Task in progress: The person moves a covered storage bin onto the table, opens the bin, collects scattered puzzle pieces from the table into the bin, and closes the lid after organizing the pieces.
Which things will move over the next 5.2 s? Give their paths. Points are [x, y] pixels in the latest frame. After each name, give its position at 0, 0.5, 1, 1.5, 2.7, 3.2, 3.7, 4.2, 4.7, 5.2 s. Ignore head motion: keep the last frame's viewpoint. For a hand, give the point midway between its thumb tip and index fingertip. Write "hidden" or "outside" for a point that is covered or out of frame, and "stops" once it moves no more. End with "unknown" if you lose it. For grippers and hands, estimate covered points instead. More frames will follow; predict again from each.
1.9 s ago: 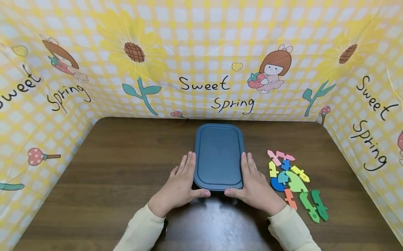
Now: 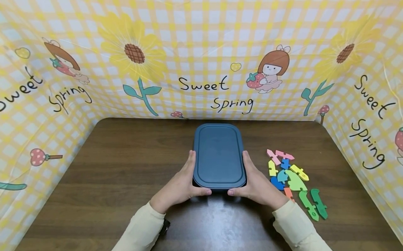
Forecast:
dark blue bin lid: [219, 154] [219, 153] [216, 151] [211, 149] [177, 148] [160, 148] [146, 153] [148, 162] [149, 164] [152, 164]
left hand: [196, 168] [196, 167] [193, 165] [187, 165] [152, 165] [133, 166] [119, 169] [122, 175] [125, 177] [131, 180]
right hand: [228, 167] [228, 166] [226, 164] [220, 163] [188, 162] [169, 163] [154, 167] [154, 174] [156, 176] [156, 178]

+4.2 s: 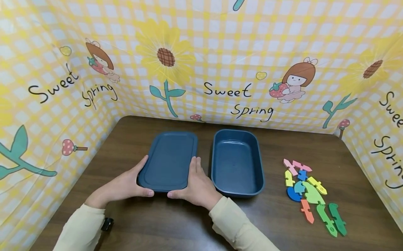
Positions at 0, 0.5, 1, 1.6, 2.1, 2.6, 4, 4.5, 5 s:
left hand: [145, 171] [146, 173] [151, 176] [164, 166] [196, 163] [216, 170] [218, 171] unknown
right hand: [175, 172] [175, 174] [175, 176] [174, 169] [213, 161] [268, 162] [332, 219] [334, 221] [337, 224]

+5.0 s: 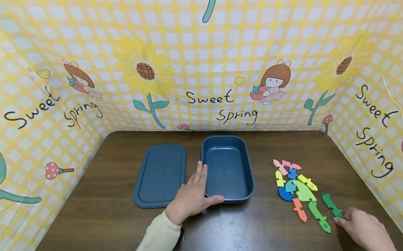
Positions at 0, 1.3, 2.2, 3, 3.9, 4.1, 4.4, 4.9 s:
dark green puzzle piece: [334, 209] [297, 167] [259, 154] [232, 145] [222, 145] stops
right hand: [332, 220] [294, 175] [259, 159] [232, 149] [222, 148] stops

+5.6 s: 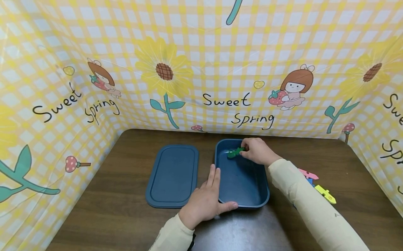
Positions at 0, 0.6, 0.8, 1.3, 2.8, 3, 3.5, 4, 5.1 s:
pink puzzle piece: [309, 174] [309, 174] [309, 174] [309, 174] [310, 172] [310, 171] [301, 163] [291, 159] [269, 157]
right hand: [234, 151] [237, 142] [249, 141] [290, 156] [306, 177] [306, 175] [296, 168] [286, 164] [266, 161]

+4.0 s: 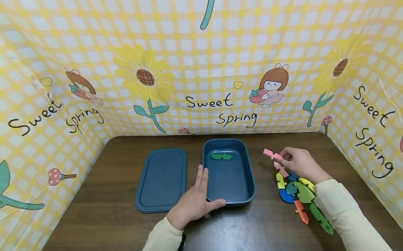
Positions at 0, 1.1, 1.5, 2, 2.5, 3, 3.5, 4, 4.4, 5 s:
pink puzzle piece: [273, 154] [252, 153] [243, 154] [233, 156] [225, 156] [221, 156] [220, 158] [221, 158] [221, 157] [220, 163]
right hand: [270, 160] [250, 158] [242, 158] [231, 159] [224, 159] [220, 160] [219, 161] [220, 161] [221, 160] [218, 158]

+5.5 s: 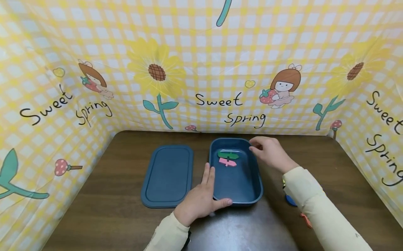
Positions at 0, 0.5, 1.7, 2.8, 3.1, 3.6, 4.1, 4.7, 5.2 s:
light pink puzzle piece: [288, 171] [288, 171] [288, 168] [278, 159] [273, 157] [264, 156] [255, 158] [244, 160] [237, 161]
right hand: [242, 146] [271, 157] [284, 176] [278, 164] [274, 162] [265, 161] [256, 162] [244, 165] [237, 166]

